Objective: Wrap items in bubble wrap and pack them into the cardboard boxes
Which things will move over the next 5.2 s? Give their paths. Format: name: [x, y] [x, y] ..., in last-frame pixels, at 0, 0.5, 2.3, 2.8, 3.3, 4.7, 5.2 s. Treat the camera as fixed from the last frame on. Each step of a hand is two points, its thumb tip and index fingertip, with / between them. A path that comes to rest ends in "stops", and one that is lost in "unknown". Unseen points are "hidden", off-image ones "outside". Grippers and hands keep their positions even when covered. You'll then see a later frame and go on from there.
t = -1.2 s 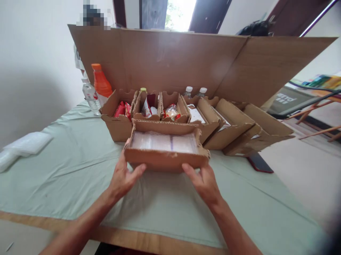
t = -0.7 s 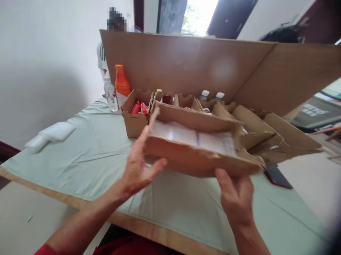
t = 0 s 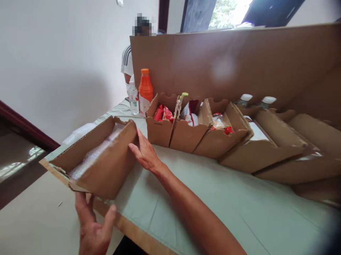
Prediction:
open cardboard box containing bubble-wrapped items: [100, 157] [146, 127] stops
short bubble wrap sheet: hidden hidden hidden hidden hidden [191, 190] [188, 201]
left hand: [114, 199]/[83, 182] [132, 161]/[117, 141] [202, 182]/[202, 177] [226, 203]/[230, 197] [226, 199]/[231, 199] [208, 190]/[204, 186] [207, 201]/[211, 199]
right hand: [130, 146]/[135, 130] [142, 161]/[138, 152] unknown

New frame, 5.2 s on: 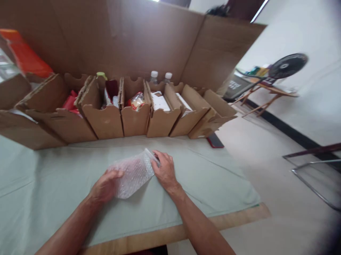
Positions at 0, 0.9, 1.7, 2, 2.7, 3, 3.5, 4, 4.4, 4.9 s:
short bubble wrap sheet: [133, 175] [129, 180] [140, 184] stops
long bubble wrap sheet: hidden hidden hidden hidden hidden [217, 94] [118, 161] [122, 169] [123, 162] [122, 164]
left hand: [126, 172]/[136, 166] [130, 174]/[131, 169] [112, 170]/[112, 159] [117, 176]/[122, 165] [135, 204]/[141, 201] [135, 200]/[142, 197] [111, 169]/[121, 162] [110, 175]/[127, 172] [106, 173]/[117, 159] [98, 170]/[107, 164]
right hand: [152, 161]/[151, 152] [144, 174]/[147, 157] [202, 103]/[195, 107] [188, 116]/[187, 117] [182, 115]/[185, 116] [237, 81]/[228, 87] [131, 187]/[124, 181] [120, 176]/[119, 165] [131, 162]/[131, 157] [155, 166]/[151, 153]

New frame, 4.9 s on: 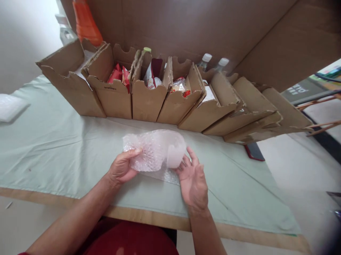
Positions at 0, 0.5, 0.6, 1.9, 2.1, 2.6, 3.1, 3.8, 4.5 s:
long bubble wrap sheet: [155, 149] [156, 179] [158, 187] [163, 166] [166, 153] [163, 157] stops
left hand: [141, 150]/[147, 146] [130, 186]/[139, 184] [133, 187]/[134, 192] unknown
right hand: [197, 163]/[186, 147] [183, 171]/[185, 151] [194, 168]/[192, 158] [220, 173]/[218, 172] [210, 163]/[210, 161] [186, 174]/[184, 161] [232, 96]/[223, 99] [211, 101]/[211, 107] [183, 160]/[177, 155]

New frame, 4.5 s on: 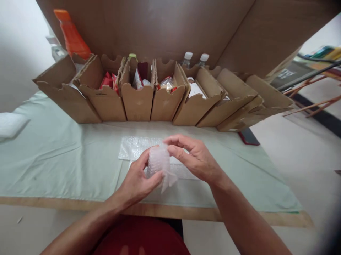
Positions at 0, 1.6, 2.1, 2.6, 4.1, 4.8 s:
long bubble wrap sheet: [160, 164] [234, 194] [163, 166] [168, 170] stops
bubble wrap sheet: hidden hidden hidden hidden [168, 84] [159, 155]
left hand: [161, 169]/[157, 146] [154, 179]/[155, 163] [126, 156]/[123, 141] [150, 169]/[155, 157] [140, 164]/[148, 158] [144, 160]/[148, 146]

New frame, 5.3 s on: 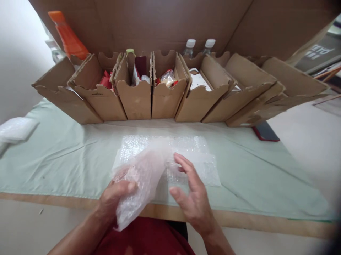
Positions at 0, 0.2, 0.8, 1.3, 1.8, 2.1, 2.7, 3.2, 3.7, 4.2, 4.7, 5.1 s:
bubble wrap sheet: [141, 181] [143, 203] [165, 143] [158, 143] stops
bubble wrap sheet: [145, 79] [145, 79] [145, 79] [145, 79] [145, 79] [145, 79] [141, 69] [141, 132] [161, 156] [189, 162] [186, 169] [182, 177]
right hand: [172, 185]/[176, 157] [170, 184]/[173, 151] [190, 141]/[195, 134] [172, 162]/[170, 148] [182, 148]/[177, 140] [153, 68]/[149, 69] [147, 70]/[145, 71] [161, 131]/[148, 125] [188, 171]/[186, 148] [233, 196]/[244, 158] [230, 211]/[233, 165] [228, 203]/[239, 174]

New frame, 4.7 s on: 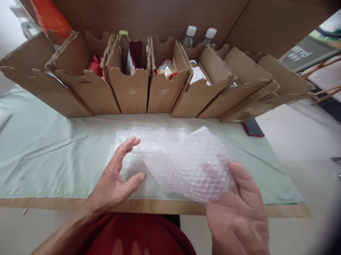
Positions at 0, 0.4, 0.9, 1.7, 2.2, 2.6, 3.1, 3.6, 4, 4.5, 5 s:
bubble wrap sheet: [186, 166] [181, 174] [166, 159] [158, 148] stops
bubble wrap sheet: hidden hidden hidden hidden hidden hidden [55, 8] [126, 149] [151, 166] [163, 186] [167, 145]
left hand: [142, 171]/[138, 142] [140, 177]/[143, 170] [130, 149]/[129, 136] [153, 162]/[156, 145] [136, 162]/[141, 150] [139, 159]/[139, 151] [132, 155]/[134, 148] [116, 137]/[130, 138] [141, 165]/[140, 145] [146, 181]/[142, 156] [138, 144]/[136, 138]
right hand: [233, 209]/[236, 163] [226, 198]/[238, 170] [200, 181]/[197, 173] [163, 153]/[162, 140] [146, 81]/[138, 73] [107, 72]/[104, 77] [74, 15]/[83, 26] [141, 163]/[131, 157] [165, 158]/[162, 156] [178, 185]/[173, 180] [198, 138]/[196, 134]

